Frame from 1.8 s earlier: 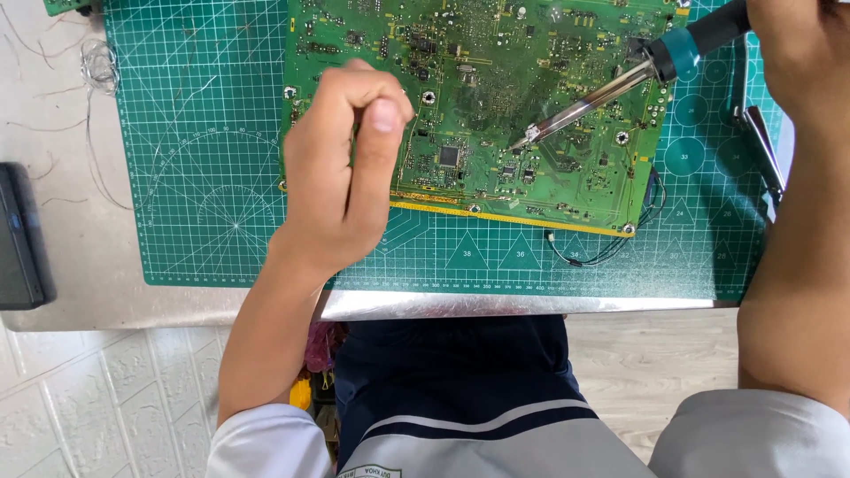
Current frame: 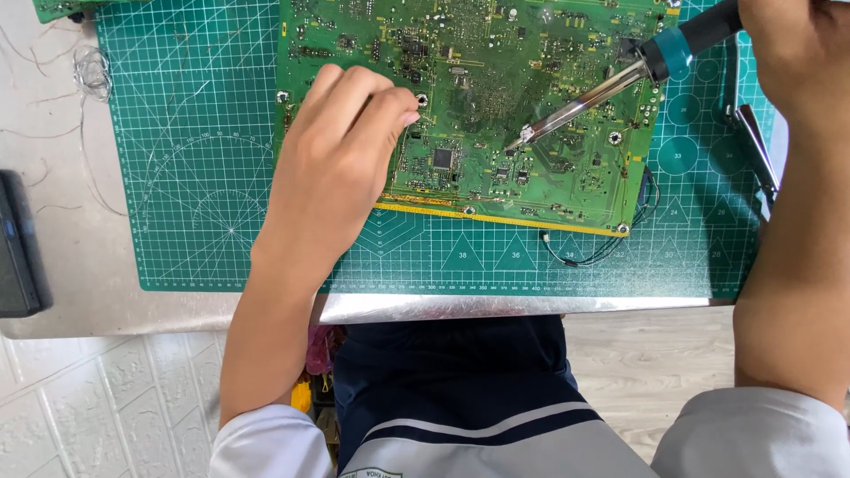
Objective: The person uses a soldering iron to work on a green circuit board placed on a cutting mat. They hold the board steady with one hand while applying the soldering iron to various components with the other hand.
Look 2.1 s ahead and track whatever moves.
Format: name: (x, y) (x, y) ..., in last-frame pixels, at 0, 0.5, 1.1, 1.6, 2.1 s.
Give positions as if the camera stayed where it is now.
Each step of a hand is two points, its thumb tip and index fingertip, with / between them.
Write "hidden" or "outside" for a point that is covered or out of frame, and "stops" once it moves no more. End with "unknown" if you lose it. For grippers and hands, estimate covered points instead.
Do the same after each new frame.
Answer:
left hand: (394, 102)/(403, 116) (421, 118)/(420, 126) (428, 135)/(423, 153) (458, 131)/(455, 147) (446, 123)/(451, 148)

